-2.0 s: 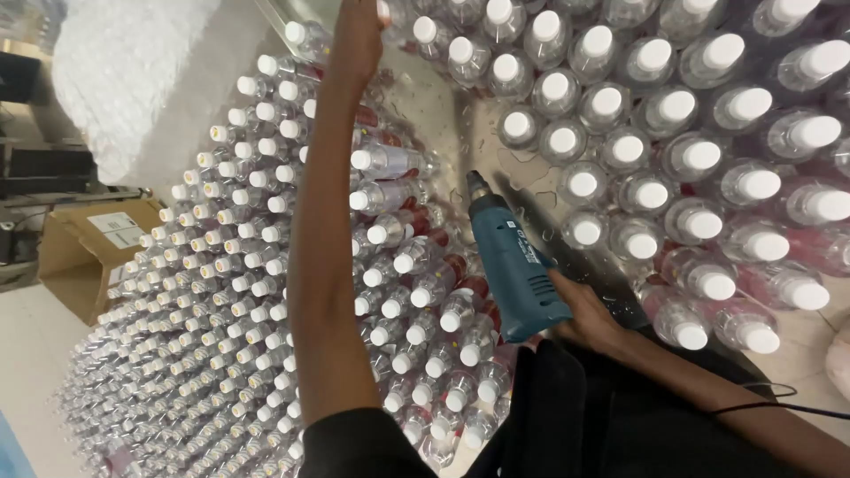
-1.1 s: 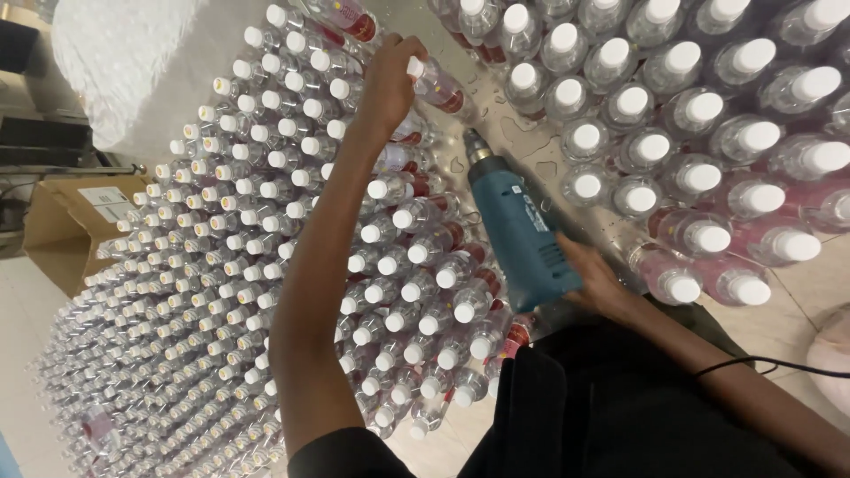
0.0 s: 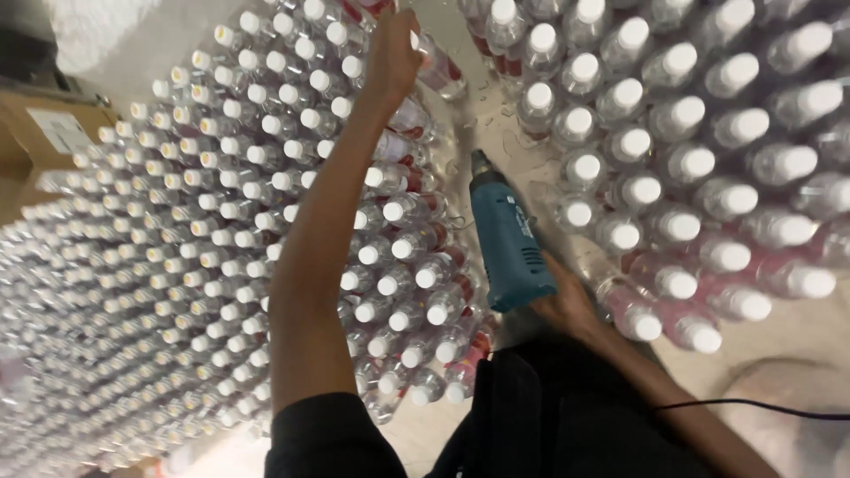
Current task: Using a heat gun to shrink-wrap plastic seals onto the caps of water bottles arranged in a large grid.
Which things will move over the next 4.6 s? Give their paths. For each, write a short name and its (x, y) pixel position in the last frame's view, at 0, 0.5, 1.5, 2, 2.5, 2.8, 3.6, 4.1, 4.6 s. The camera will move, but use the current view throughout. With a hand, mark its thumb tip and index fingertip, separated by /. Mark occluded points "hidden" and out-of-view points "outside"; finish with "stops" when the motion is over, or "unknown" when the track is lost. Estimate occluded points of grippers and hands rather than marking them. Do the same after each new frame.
teal heat gun: (507, 239) (499, 256) (512, 253) (521, 253) (518, 238) (520, 247) (515, 241) (502, 241) (507, 246)
white-capped water bottle: (437, 64) (386, 34) (360, 8) (360, 8) (360, 8) (360, 8) (360, 8) (360, 8) hidden
white-capped water bottle: hidden hidden (478, 8) (458, 85) (453, 95) (454, 95) (458, 95) (455, 95) (397, 40)
left hand: (411, 53)/(413, 40) (425, 60)/(423, 46) (477, 24)/(476, 6) (447, 78)/(461, 58) (440, 80)/(453, 69) (451, 62)/(441, 55) (452, 80)/(445, 75) (446, 87)/(441, 73) (373, 0)/(369, 4)
right hand: (525, 293)/(532, 249) (512, 310)/(521, 259) (530, 304)/(530, 258) (532, 306)/(535, 268) (526, 298)/(538, 247) (536, 307)/(539, 256) (520, 297)/(526, 265) (525, 297)/(537, 254) (520, 299)/(527, 259)

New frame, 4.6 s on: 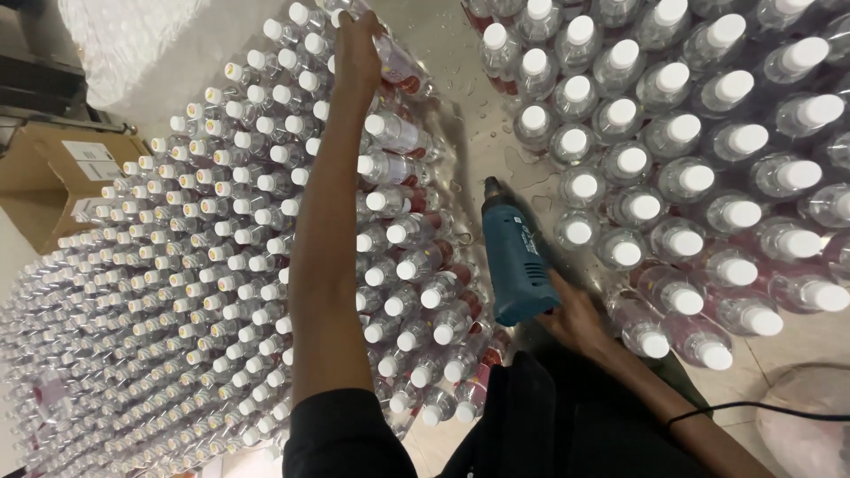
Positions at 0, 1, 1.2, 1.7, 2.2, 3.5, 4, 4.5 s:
white-capped water bottle: (397, 64) (381, 59) stops
white-capped water bottle: hidden (462, 108) (462, 113) (454, 118) (455, 116) (463, 122) (406, 93) (395, 90)
left hand: (372, 29)/(368, 32) (472, 85)/(447, 86) (461, 87)/(451, 86) (452, 88)/(448, 72) (456, 79)/(451, 70) (462, 102)/(451, 95) (370, 85)/(392, 67) (483, 47)/(518, 27)
right hand: (530, 313)/(536, 272) (541, 321)/(537, 287) (537, 308)/(544, 264) (544, 323)/(542, 272) (540, 324)/(545, 279) (537, 313)/(544, 264) (540, 322)/(537, 282) (541, 328)/(541, 283)

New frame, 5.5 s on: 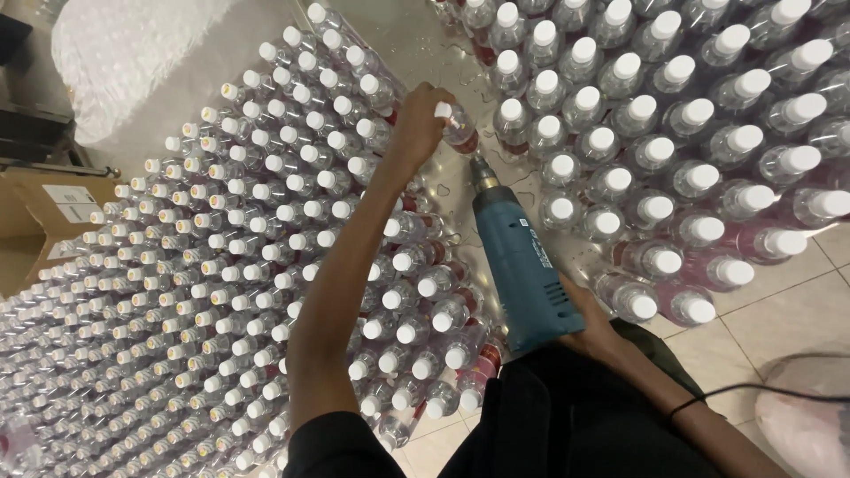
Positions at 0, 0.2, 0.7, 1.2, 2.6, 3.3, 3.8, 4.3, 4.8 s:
teal heat gun: (521, 266) (519, 254) (520, 261) (517, 258) (531, 287) (539, 300) (536, 294) (534, 297) (536, 306)
white-capped water bottle: (457, 127) (459, 128) (457, 125) (454, 126) (398, 161) stops
white-capped water bottle: (513, 125) (513, 125) (513, 125) (513, 125) (489, 146) (473, 169) (480, 179) (483, 183) (424, 191)
left hand: (450, 119)/(457, 107) (456, 102)/(451, 95) (446, 114)/(457, 96) (428, 118)/(453, 107) (480, 137)/(485, 123) (469, 154)/(475, 136) (472, 154)/(464, 148) (479, 166)/(461, 151) (405, 200)/(411, 177)
right hand: (539, 320)/(540, 269) (539, 308)/(541, 262) (541, 313)/(536, 279) (547, 308)/(539, 275) (563, 351)/(557, 294) (566, 366)/(566, 304) (558, 349)/(561, 301) (564, 349)/(561, 309) (565, 358)/(563, 317)

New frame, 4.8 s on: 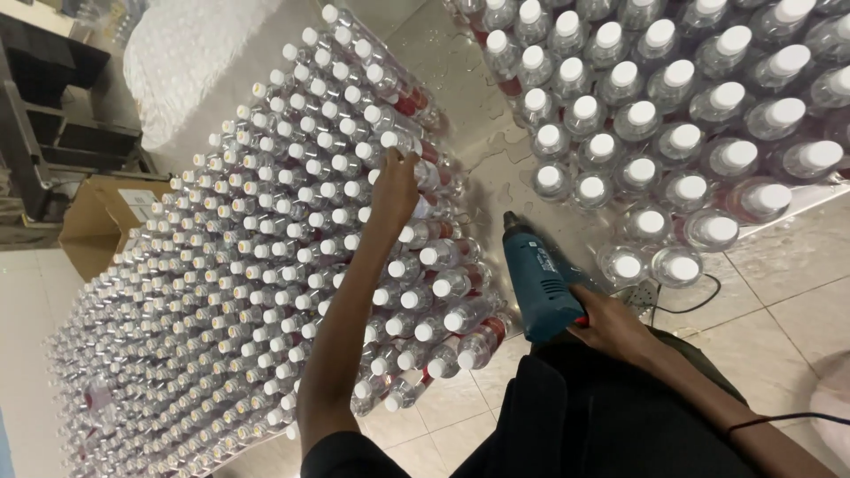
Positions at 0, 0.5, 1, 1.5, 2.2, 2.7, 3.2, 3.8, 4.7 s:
teal heat gun: (538, 281) (560, 310) (588, 341) (584, 319) (581, 319) (583, 328) (590, 334) (588, 338) (590, 304)
white-capped water bottle: (551, 183) (550, 184) (500, 221) (505, 223) (502, 214) (503, 217) (458, 206) hidden hidden
white-capped water bottle: (550, 145) (550, 145) (550, 145) (550, 145) (550, 145) (550, 145) (550, 145) (560, 149) (506, 201)
left hand: (411, 184)/(416, 163) (530, 186)/(565, 174) (477, 225)/(482, 205) (492, 213)/(493, 198) (496, 201)/(498, 182) (493, 205)/(498, 186) (448, 204)/(449, 185) (528, 162)/(579, 120) (502, 188)/(491, 180)
right hand: (565, 331)/(564, 292) (593, 358)/(585, 324) (639, 390)/(610, 349) (627, 376)/(612, 312) (615, 374)/(607, 355) (612, 379)/(600, 351) (616, 385)/(612, 352) (632, 385)/(613, 342) (621, 363)/(615, 329)

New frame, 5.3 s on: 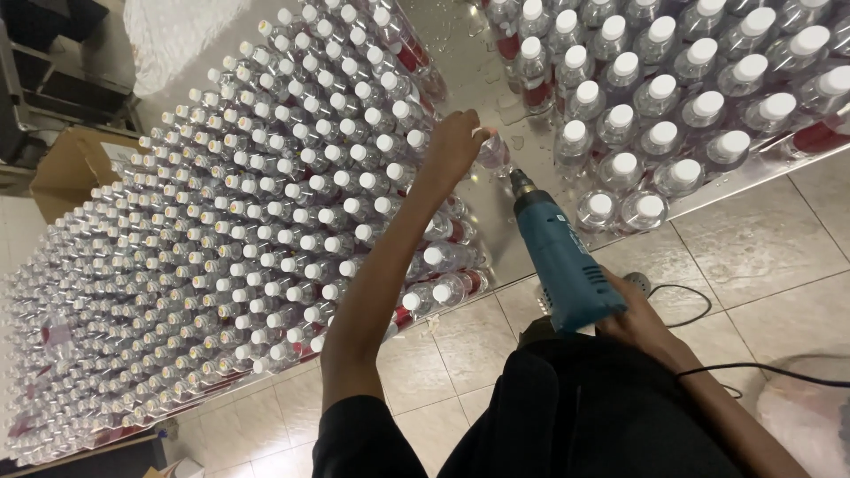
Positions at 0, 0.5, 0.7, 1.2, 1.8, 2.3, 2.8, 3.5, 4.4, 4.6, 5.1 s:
teal heat gun: (563, 258) (564, 270) (558, 263) (551, 267) (556, 275) (557, 288) (567, 265) (567, 267) (563, 259) (567, 269) (563, 273)
white-capped water bottle: (491, 150) (487, 152) (488, 151) (482, 159) (463, 174) hidden hidden hidden hidden hidden hidden
white-capped water bottle: (534, 73) (534, 73) (534, 73) (534, 73) (534, 73) (538, 84) (497, 147) (498, 149) (499, 159) (494, 162) (471, 199)
left hand: (488, 129)/(480, 125) (475, 139)/(486, 119) (485, 127)/(475, 122) (473, 153)/(475, 139) (474, 158)/(481, 141) (508, 76)/(544, 55) (496, 138)/(494, 128) (492, 132)/(494, 118) (497, 143)/(487, 137) (489, 150)/(490, 137) (467, 198)/(466, 184)
right hand: (580, 320)/(576, 285) (587, 330)/(587, 269) (588, 326)/(583, 265) (577, 322)/(576, 259) (575, 322)/(575, 281) (578, 335)/(574, 289) (585, 321)/(587, 278) (588, 329)/(588, 280) (584, 316)/(589, 267) (587, 322)/(583, 276) (578, 326)/(586, 273)

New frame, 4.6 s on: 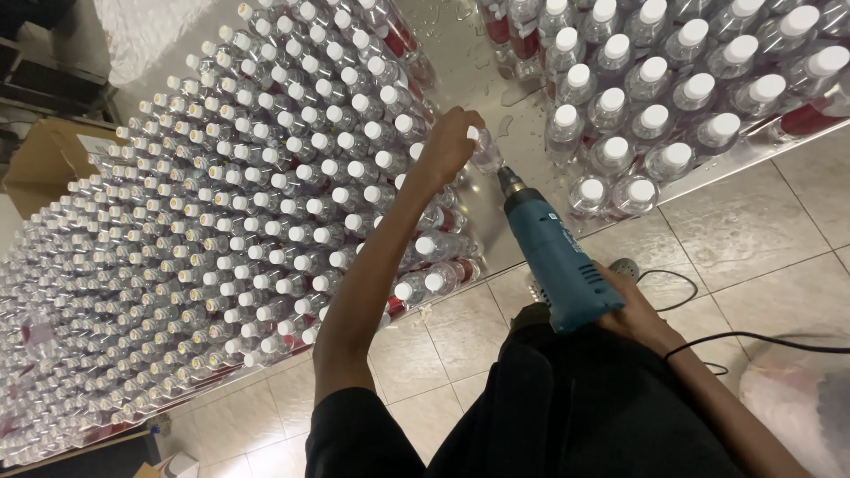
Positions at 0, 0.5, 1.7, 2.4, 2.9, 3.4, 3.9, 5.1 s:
teal heat gun: (558, 256) (553, 260) (596, 296) (585, 287) (591, 299) (588, 297) (591, 298) (606, 282)
white-capped water bottle: (483, 149) (460, 187) hidden hidden hidden hidden hidden hidden
white-capped water bottle: (564, 131) (564, 131) (512, 174) (498, 180) (497, 188) (495, 197) (465, 213) hidden
white-capped water bottle: (587, 197) (587, 197) (587, 197) (587, 197) (587, 197) (587, 197) (587, 197) (512, 192)
left hand: (478, 137)/(479, 123) (457, 186)/(456, 171) (502, 169)/(489, 160) (494, 165)/(489, 149) (488, 172)/(495, 153) (487, 189)/(492, 173) (446, 214)/(454, 201) (513, 177)/(493, 169)
right hand: (577, 308)/(573, 262) (568, 312)/(576, 260) (638, 349)/(616, 290) (613, 344)/(603, 296) (626, 358)/(613, 301) (620, 353)/(607, 292) (623, 350)/(612, 303) (648, 327)/(622, 291)

